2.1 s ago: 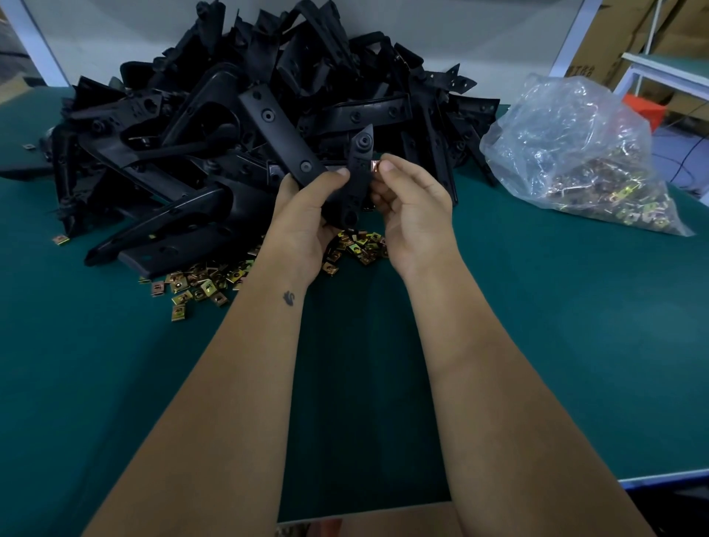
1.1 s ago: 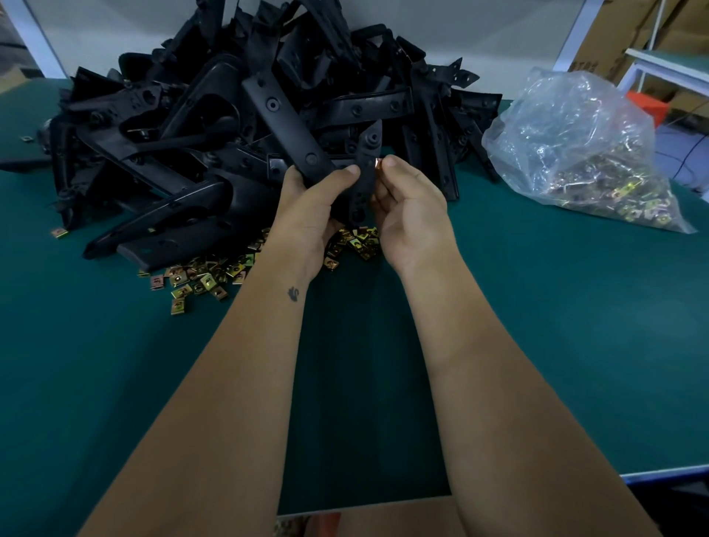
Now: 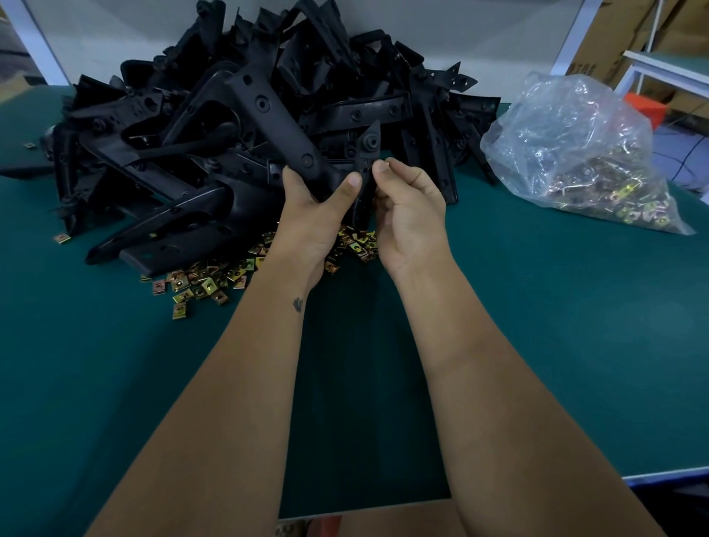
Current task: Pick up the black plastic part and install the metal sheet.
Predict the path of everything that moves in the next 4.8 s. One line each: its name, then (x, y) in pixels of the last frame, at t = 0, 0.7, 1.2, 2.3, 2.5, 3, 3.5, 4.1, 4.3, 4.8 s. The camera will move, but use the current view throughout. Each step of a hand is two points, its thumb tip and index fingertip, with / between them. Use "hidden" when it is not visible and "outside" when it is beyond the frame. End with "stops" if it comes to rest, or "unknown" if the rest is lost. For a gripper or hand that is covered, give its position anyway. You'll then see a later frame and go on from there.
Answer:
black plastic bracket: (308, 161) (308, 160) (308, 158) (322, 164) (298, 161) (288, 164) stops
brass metal clip: (384, 164) hidden hidden (383, 168) (356, 155) (344, 160) (338, 145) (336, 141) (332, 136) (339, 136)
brass metal clip: hidden hidden hidden hidden hidden hidden hidden (372, 161) (365, 161) (362, 172)
left hand: (362, 176)/(327, 163) (362, 175)/(317, 157) (363, 175)/(314, 156) (362, 188)/(349, 163) (337, 183)/(328, 162) (327, 172)/(317, 162) (326, 176)/(314, 165) (327, 180)/(314, 162) (327, 174)/(312, 159) (337, 176)/(314, 158)
right hand: (368, 171)/(382, 169) (366, 172)/(378, 168) (366, 173)/(377, 171) (363, 157)/(360, 190) (367, 160)/(356, 197) (347, 226)/(350, 226) (364, 181)/(357, 172) (367, 175)/(367, 155) (364, 174)/(363, 162) (365, 176)/(363, 168)

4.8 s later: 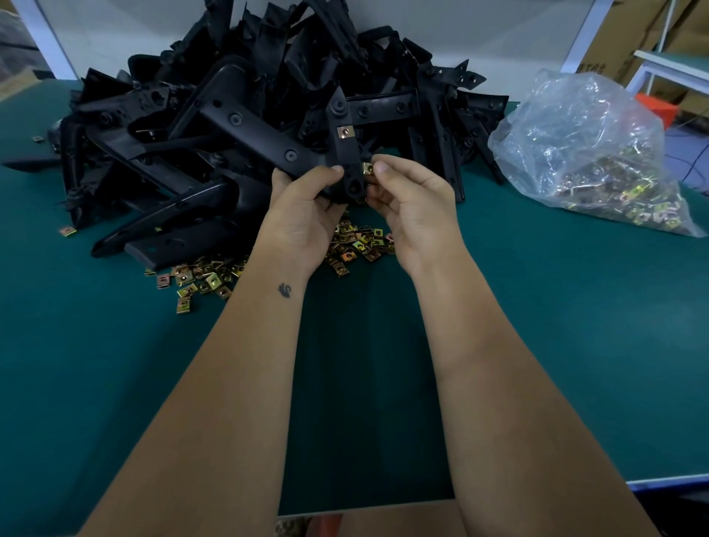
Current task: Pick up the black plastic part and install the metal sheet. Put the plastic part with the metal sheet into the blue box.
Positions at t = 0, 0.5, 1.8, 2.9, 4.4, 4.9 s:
black plastic bracket: (295, 157) (297, 153) (300, 152) (364, 160) outside hidden
brass metal clip: (346, 132) (351, 131) (353, 126) (423, 115) hidden hidden
brass metal clip: (368, 168) (367, 169) (370, 166) (443, 148) hidden hidden
left hand: (343, 173)/(320, 154) (349, 174)/(325, 148) (349, 190)/(341, 156) (380, 172)/(375, 166) outside (534, 260)/(581, 266)
right hand: (372, 172)/(369, 164) (368, 173)/(370, 159) (346, 164)/(359, 187) (397, 166)/(399, 163) outside (574, 260)/(571, 237)

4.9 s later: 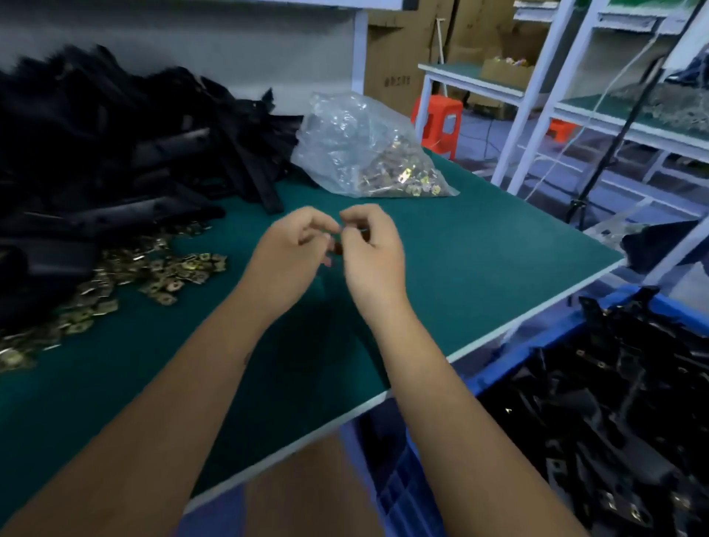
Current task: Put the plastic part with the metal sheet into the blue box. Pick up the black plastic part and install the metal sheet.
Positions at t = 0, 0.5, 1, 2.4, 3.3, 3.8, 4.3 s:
black plastic bracket: (249, 161) (249, 161) (240, 112) (61, 215) (73, 215) (85, 213) (89, 211)
left hand: (319, 242)/(342, 236) (195, 258)/(217, 258) (163, 242)/(179, 232) (108, 231)/(93, 202) (123, 214)/(117, 203) (134, 216)/(129, 204) (148, 218)/(132, 200)
right hand: (347, 234)/(336, 217) (244, 222)/(254, 197) (263, 185)/(278, 161) (165, 267)/(168, 260) (171, 203)/(163, 191) (162, 203)/(160, 189) (162, 203)/(168, 185)

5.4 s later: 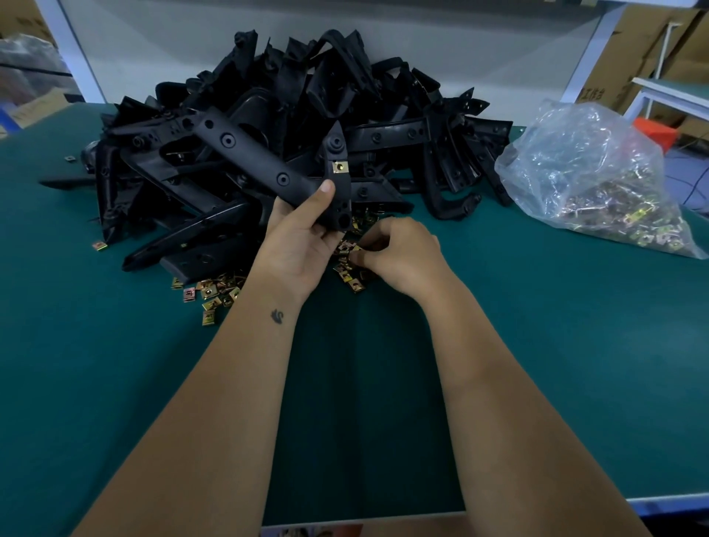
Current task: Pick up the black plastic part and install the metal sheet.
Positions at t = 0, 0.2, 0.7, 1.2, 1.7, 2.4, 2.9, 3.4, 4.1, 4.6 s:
black plastic bracket: (287, 182) (288, 181) (294, 181) (298, 181) (296, 183) (307, 180) (301, 182) (308, 182) (302, 181) (301, 185)
brass metal clip: (340, 167) (342, 167) (348, 169) (351, 168) (346, 161) (360, 163) (351, 162) (363, 164) (355, 157) (351, 158)
brass metal clip: hidden hidden (385, 188) (372, 190) (369, 192) (373, 192) (366, 200) (365, 198) stops
left hand: (332, 188)/(324, 174) (334, 187)/(326, 172) (340, 189)/(332, 174) (350, 194)/(334, 177) (344, 198)/(334, 177) (351, 207)/(347, 181) (348, 204)/(339, 182) (359, 209)/(351, 182) (351, 211)/(345, 179) (346, 206)/(344, 182)
right hand: (345, 254)/(357, 247) (357, 244)/(362, 237) (387, 202)/(384, 178) (376, 201)/(373, 188) (376, 201)/(377, 181) (371, 193)/(363, 208) (370, 192)/(366, 208) (368, 201)/(368, 205) (343, 202)/(350, 205) (347, 195)/(352, 209)

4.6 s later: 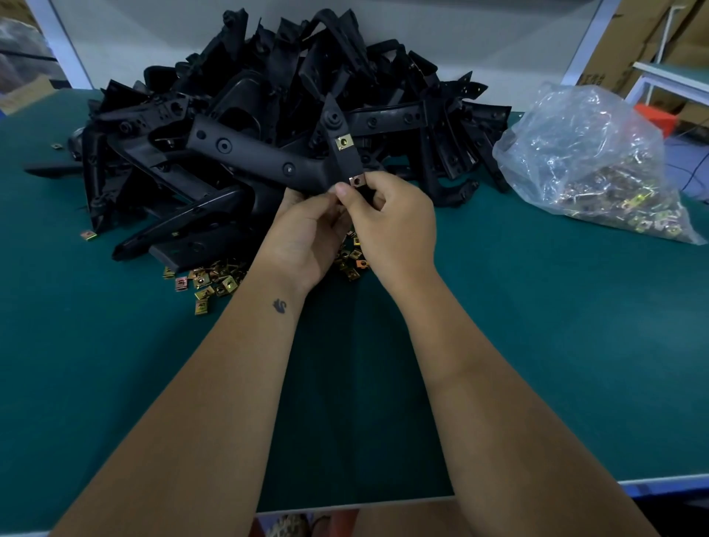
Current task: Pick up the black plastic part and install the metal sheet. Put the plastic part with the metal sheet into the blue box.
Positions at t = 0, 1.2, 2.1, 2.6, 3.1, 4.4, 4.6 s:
black plastic bracket: (294, 170) outside outside hidden hidden hidden hidden
black plastic bracket: (432, 184) (432, 184) (432, 184) (432, 184) (433, 164) (254, 152) (256, 157)
brass metal clip: (345, 142) outside hidden hidden hidden hidden hidden
brass metal clip: (357, 180) outside outside hidden hidden hidden hidden
left hand: (340, 193)/(338, 168) outside outside unknown
right hand: (341, 180)/(346, 195) outside outside unknown

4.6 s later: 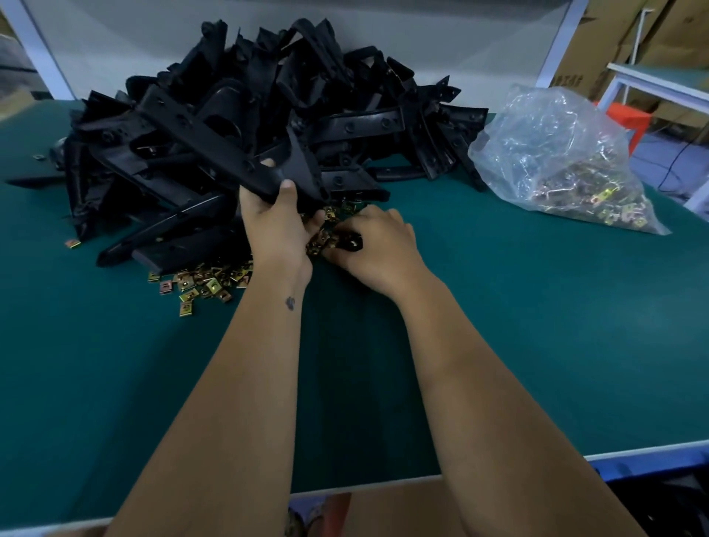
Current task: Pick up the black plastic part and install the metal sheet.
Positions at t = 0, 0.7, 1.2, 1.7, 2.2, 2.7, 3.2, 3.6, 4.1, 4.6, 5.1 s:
black plastic bracket: (238, 163) (288, 179) (303, 178) (309, 178) (308, 178) (309, 175) (306, 174) (306, 175) (310, 177) (318, 177) (317, 175)
left hand: (286, 183)/(280, 168) (338, 179)/(313, 175) (352, 186)/(332, 182) (355, 183)/(341, 179) (354, 182)/(342, 180) (364, 181)/(343, 173) (363, 186)/(340, 176) (363, 187)/(339, 179) (362, 185)/(347, 180) (361, 197)/(355, 185) (357, 199)/(346, 181)
right hand: (321, 247)/(333, 229) (382, 200)/(370, 183) (376, 193)/(383, 173) (380, 189)/(369, 178) (375, 188)/(366, 181) (375, 188)/(379, 192) (369, 187)/(375, 190) (367, 187)/(377, 195) (360, 185)/(363, 195) (367, 170)/(372, 189) (368, 176)/(373, 197)

